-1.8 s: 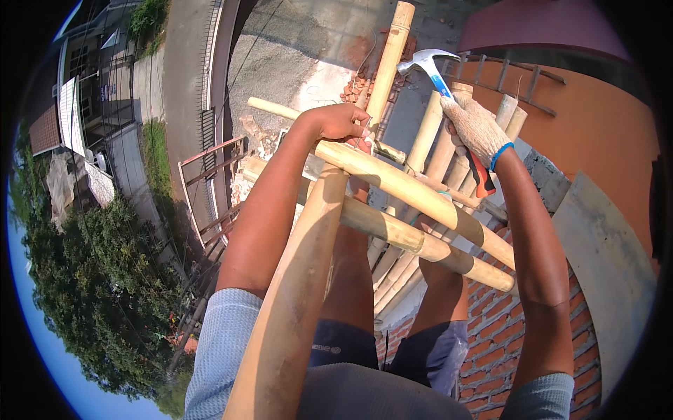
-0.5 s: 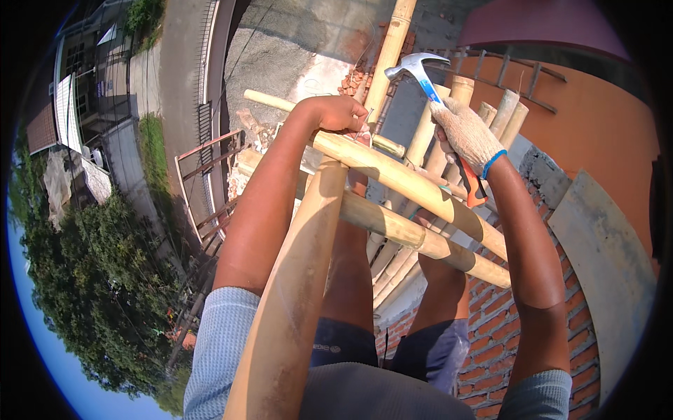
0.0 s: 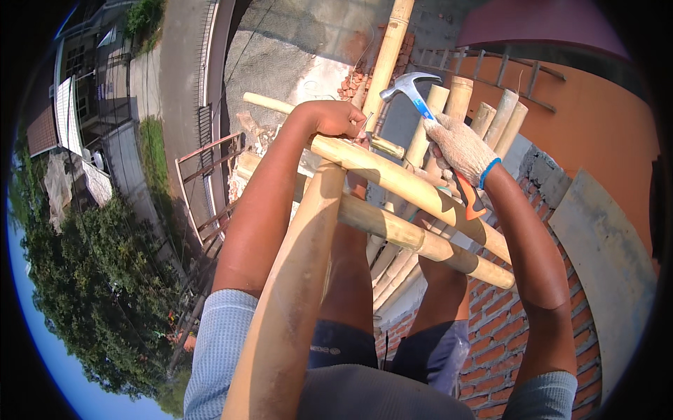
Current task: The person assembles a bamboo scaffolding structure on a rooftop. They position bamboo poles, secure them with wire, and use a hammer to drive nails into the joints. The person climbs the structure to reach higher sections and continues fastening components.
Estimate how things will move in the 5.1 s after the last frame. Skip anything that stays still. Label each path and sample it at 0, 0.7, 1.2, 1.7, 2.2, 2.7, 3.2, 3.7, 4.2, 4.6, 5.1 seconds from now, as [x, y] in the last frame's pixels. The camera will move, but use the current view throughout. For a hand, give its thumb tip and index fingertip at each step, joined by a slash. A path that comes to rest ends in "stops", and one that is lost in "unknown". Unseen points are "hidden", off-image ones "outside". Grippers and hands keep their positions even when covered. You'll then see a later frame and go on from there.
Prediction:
claw hammer with blue and orange handle: [434, 125] [430, 131] [431, 122] [433, 117] [427, 123] [432, 117] [432, 121] [450, 96] [451, 102] [425, 126] [428, 123]
left hand: [360, 138]/[356, 141] [362, 141]/[363, 142] [375, 128]/[365, 141] [373, 132]/[366, 145] [370, 129]/[365, 141] [370, 127]/[366, 141] [369, 131]/[367, 142] [367, 134]/[366, 143] [366, 137]/[365, 147] [364, 134]/[361, 142] [371, 128]/[363, 140]
right hand: [427, 123]/[439, 143] [424, 131]/[433, 147] [427, 126]/[434, 145] [424, 115]/[434, 134] [425, 123]/[433, 139] [430, 117]/[440, 137] [427, 118]/[441, 137] [443, 91]/[448, 111] [441, 98]/[447, 114] [416, 128]/[426, 142] [420, 123]/[432, 140]

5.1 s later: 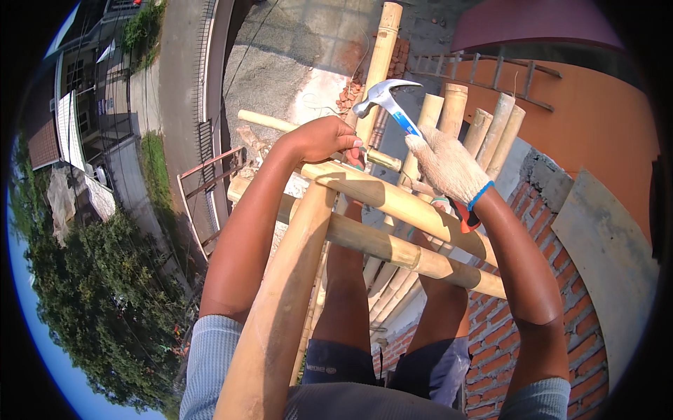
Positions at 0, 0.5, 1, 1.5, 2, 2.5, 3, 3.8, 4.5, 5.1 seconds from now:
claw hammer with blue and orange handle: [419, 136] [442, 104] [434, 120] [445, 122] [416, 137] [423, 123] [434, 108] [439, 106] [418, 132] [450, 153]
metal nail: [364, 153] [364, 156] [361, 155] [362, 156] [363, 154] [361, 152] [361, 151] [361, 150] [360, 155] [324, 153]
left hand: [361, 145]/[355, 157] [360, 142]/[353, 156] [362, 145]/[351, 159] [356, 161]/[351, 162] [367, 147]/[361, 159] [365, 143]/[358, 162] [363, 142]/[355, 160] [366, 142]/[360, 159] [363, 145]/[357, 160] [340, 145]/[328, 162]
right hand: [410, 138]/[424, 154] [436, 105]/[437, 126] [425, 119]/[434, 141] [438, 123]/[447, 142] [408, 140]/[423, 151] [415, 126]/[429, 143] [421, 110]/[436, 130] [427, 112]/[437, 131] [412, 131]/[425, 146] [446, 156]/[447, 160]

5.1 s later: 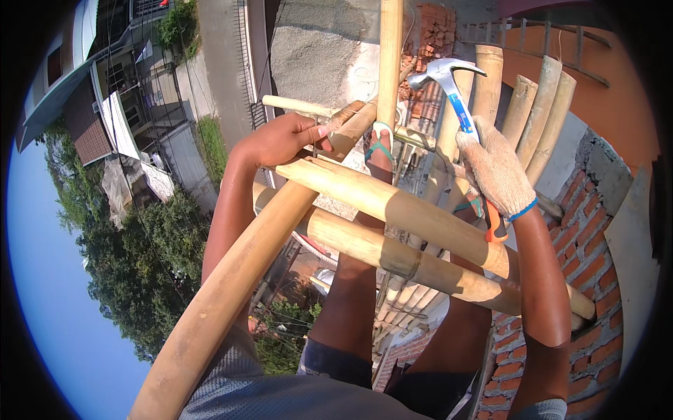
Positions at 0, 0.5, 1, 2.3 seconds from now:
claw hammer with blue and orange handle: [469, 132] [475, 141] [477, 135] [468, 148]
metal nail: [316, 141] [297, 147] [302, 145] [309, 147]
left hand: [330, 131]/[324, 149] [311, 139]/[307, 159] [317, 143]/[313, 159] [317, 128]/[309, 150]
right hand: [463, 138]/[468, 142] [468, 146]/[467, 151] [470, 143]/[468, 139] [463, 153]/[465, 153]

